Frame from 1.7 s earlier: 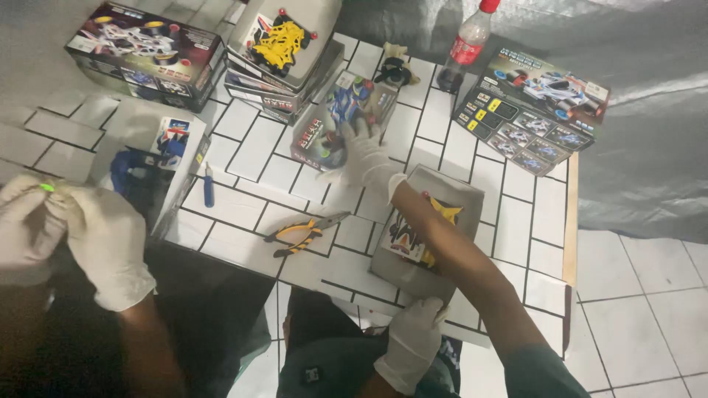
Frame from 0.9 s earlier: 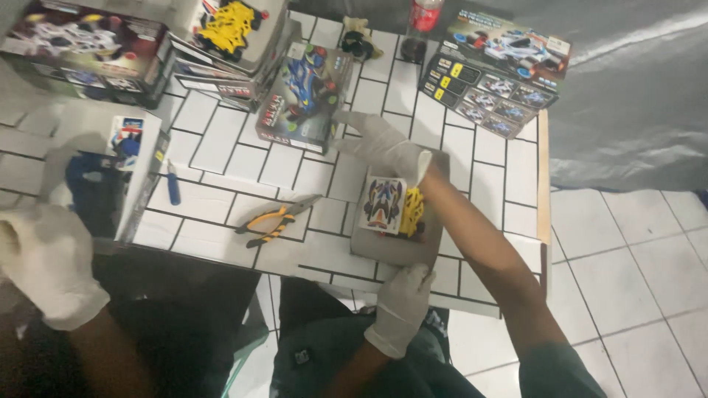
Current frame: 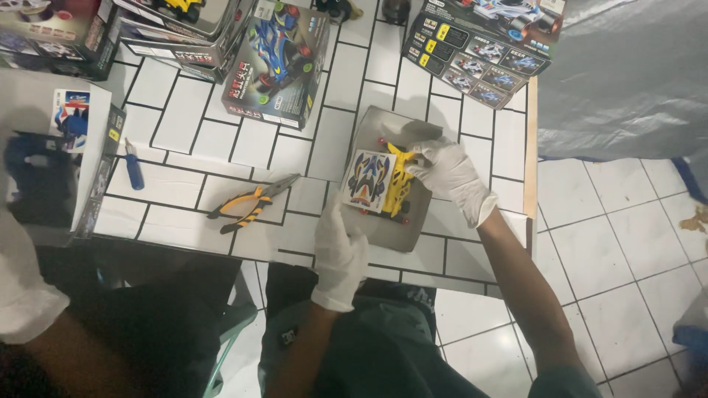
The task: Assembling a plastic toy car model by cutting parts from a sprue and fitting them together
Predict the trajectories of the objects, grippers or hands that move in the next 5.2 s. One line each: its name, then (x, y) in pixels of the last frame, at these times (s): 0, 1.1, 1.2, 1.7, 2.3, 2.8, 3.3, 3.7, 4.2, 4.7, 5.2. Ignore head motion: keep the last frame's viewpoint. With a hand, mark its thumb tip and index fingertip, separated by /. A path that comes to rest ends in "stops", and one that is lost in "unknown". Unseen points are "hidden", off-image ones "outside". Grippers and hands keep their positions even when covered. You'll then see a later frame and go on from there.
grey cardboard box tray: (387, 180) (392, 197) stops
yellow toy car body: (395, 180) (383, 206) (383, 205) (385, 207) (384, 206) (385, 206) (386, 205) (384, 208) (404, 208) (451, 205) (374, 193)
car sticker sheet: (368, 180) (368, 180) (368, 180) (368, 180) (368, 180) (368, 180) (368, 180) (373, 172) (370, 173) (374, 189) (344, 193)
left hand: (355, 226)/(342, 195) (383, 190)/(382, 159) (395, 217)/(393, 187) (384, 209)/(389, 198) (386, 213)/(389, 197) (388, 216)/(389, 198) (388, 213)/(391, 192) (374, 192)/(382, 176) (362, 179)/(375, 172) (372, 204)/(385, 192) (385, 242)/(372, 237)
right hand: (407, 169)/(408, 153) (434, 201)/(434, 198) (424, 198)/(428, 194) (412, 184)/(425, 190) (405, 226)/(407, 227) (396, 226)/(404, 231) (409, 190)/(409, 182) (384, 227)/(395, 187) (421, 236)/(430, 187) (470, 239)/(473, 195) (381, 228)/(403, 189)

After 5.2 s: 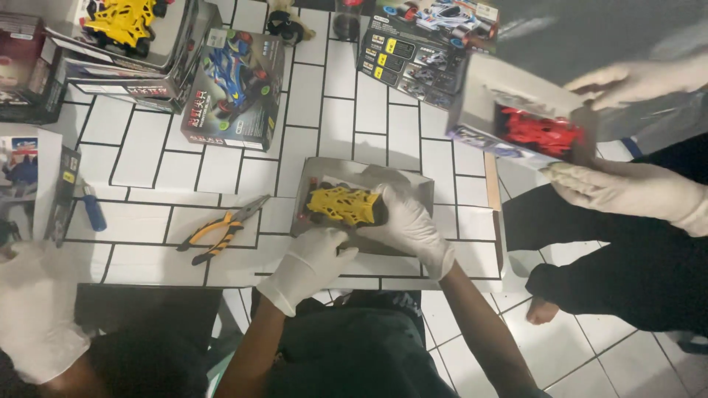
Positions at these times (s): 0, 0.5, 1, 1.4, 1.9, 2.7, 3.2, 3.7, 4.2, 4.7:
grey cardboard box tray: (363, 207) (331, 215) stops
yellow toy car body: (344, 205) (311, 219) stops
white box tray with red toy car: (524, 119) (524, 119) (524, 119) (428, 125) (431, 125) (424, 130) (432, 129) (428, 131) (422, 134) (434, 131)
left hand: (357, 251)/(345, 248) (314, 261)/(317, 255) (325, 260)/(320, 245) (363, 171)/(355, 167) (373, 126)/(366, 128) (359, 134)/(359, 120) (365, 123)/(364, 117) (359, 119)/(357, 113) (353, 127)/(355, 123) (355, 120)/(354, 124)
right hand: (352, 238)/(369, 197) (362, 226)/(366, 202) (417, 168)/(417, 171) (477, 150)/(471, 140) (480, 149)/(486, 139) (486, 134)/(491, 133) (493, 138)/(497, 130) (500, 146)/(500, 132) (479, 140)/(483, 122) (502, 149)/(510, 122)

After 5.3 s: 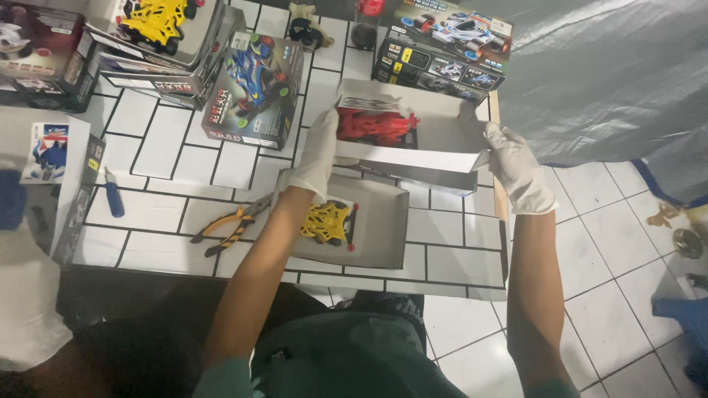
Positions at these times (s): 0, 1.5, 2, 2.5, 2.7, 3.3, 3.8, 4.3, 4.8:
purple-green box lid with blue car picture: (415, 177) (416, 131) (421, 127) (408, 136) (408, 135) (407, 134) (404, 132) (405, 135) (413, 138)
left hand: (346, 99)/(338, 103) (354, 109)/(352, 125) (395, 116)/(375, 111) (376, 152)/(370, 114) (379, 155)/(362, 111) (352, 167)/(353, 109) (380, 137)/(348, 131) (362, 160)/(352, 155) (374, 136)/(369, 130)
right hand: (483, 125)/(484, 126) (459, 189)/(475, 142) (467, 132)/(472, 123) (453, 137)/(463, 129) (452, 140)/(462, 133) (453, 141)/(460, 136) (453, 139)/(461, 134) (448, 141)/(455, 136) (460, 141)/(464, 139)

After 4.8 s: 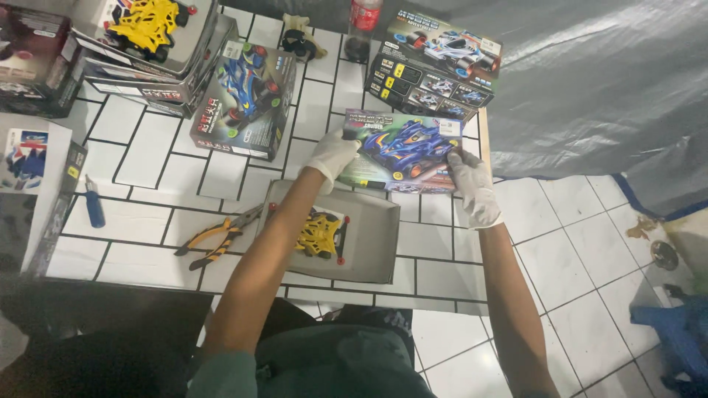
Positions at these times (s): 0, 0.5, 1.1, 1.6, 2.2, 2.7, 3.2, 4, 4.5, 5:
grey cardboard box tray: (330, 231) (330, 231) (330, 231) (330, 231) (370, 215) stops
yellow toy car body: (313, 233) (313, 233) (313, 233) (313, 233) (313, 233) (356, 219) (356, 217) (356, 215) (356, 216) (344, 214)
purple-green box lid with blue car picture: (400, 149) (474, 47) (437, 30) (430, 68) stops
left hand: (362, 146)/(357, 139) (345, 151)/(339, 155) (336, 203)/(337, 190) (245, 238)/(238, 235) (320, 253)/(317, 238) (356, 228)/(360, 203) (355, 230)/(357, 210) (352, 230)/(356, 207) (349, 230)/(355, 207) (329, 190)/(333, 174)
right hand: (447, 151)/(451, 149) (533, 74)/(527, 81) (495, 33)/(504, 54) (390, 189)/(397, 172) (424, 200)/(423, 190) (381, 206)/(378, 198) (378, 242)/(381, 235) (368, 226)/(369, 215) (397, 230)/(392, 224) (330, 224)/(340, 185)

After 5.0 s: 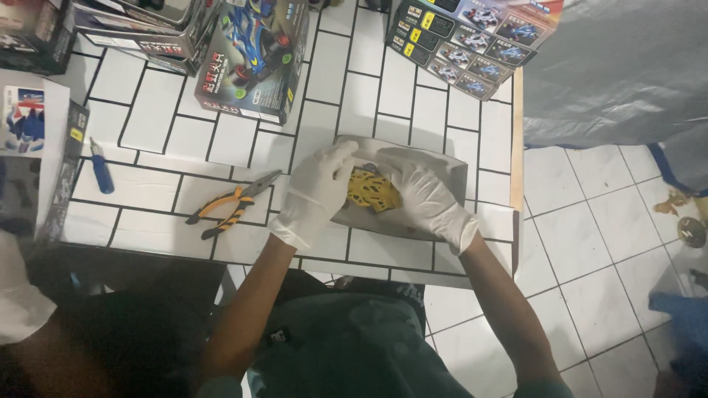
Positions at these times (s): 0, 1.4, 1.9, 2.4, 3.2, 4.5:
yellow toy car body: (371, 189) (397, 169) (400, 174) (400, 179) (398, 185) (387, 156)
left hand: (353, 161)/(357, 143) (386, 187)/(385, 166) (387, 191)/(388, 167) (390, 191)/(394, 172) (383, 190)/(394, 173) (390, 154)/(372, 138)
right hand: (355, 200)/(367, 157) (424, 162)/(415, 167) (424, 165)/(423, 172) (410, 172)/(420, 174) (424, 178)/(421, 186) (374, 200)/(394, 176)

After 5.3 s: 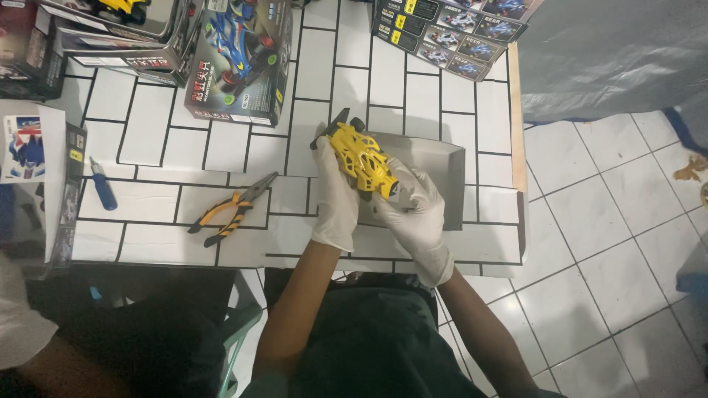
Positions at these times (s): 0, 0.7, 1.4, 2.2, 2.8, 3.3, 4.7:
yellow toy car body: (362, 159) (368, 161) (385, 164) (404, 163) (373, 162) (382, 203) (358, 187)
black toy car chassis: (354, 158) (360, 160) (350, 172) (374, 177) (425, 157) stops
left hand: (315, 127)/(326, 128) (332, 128)/(346, 125) (330, 125)/(329, 130) (364, 163)/(341, 140) (383, 169)/(372, 163) (389, 216)/(384, 193) (383, 202)/(362, 181)
right hand: (374, 191)/(389, 158) (374, 196)/(391, 156) (394, 197)/(409, 163) (415, 191)/(436, 154) (400, 203)/(446, 147) (421, 177)/(414, 184) (388, 205)/(400, 188)

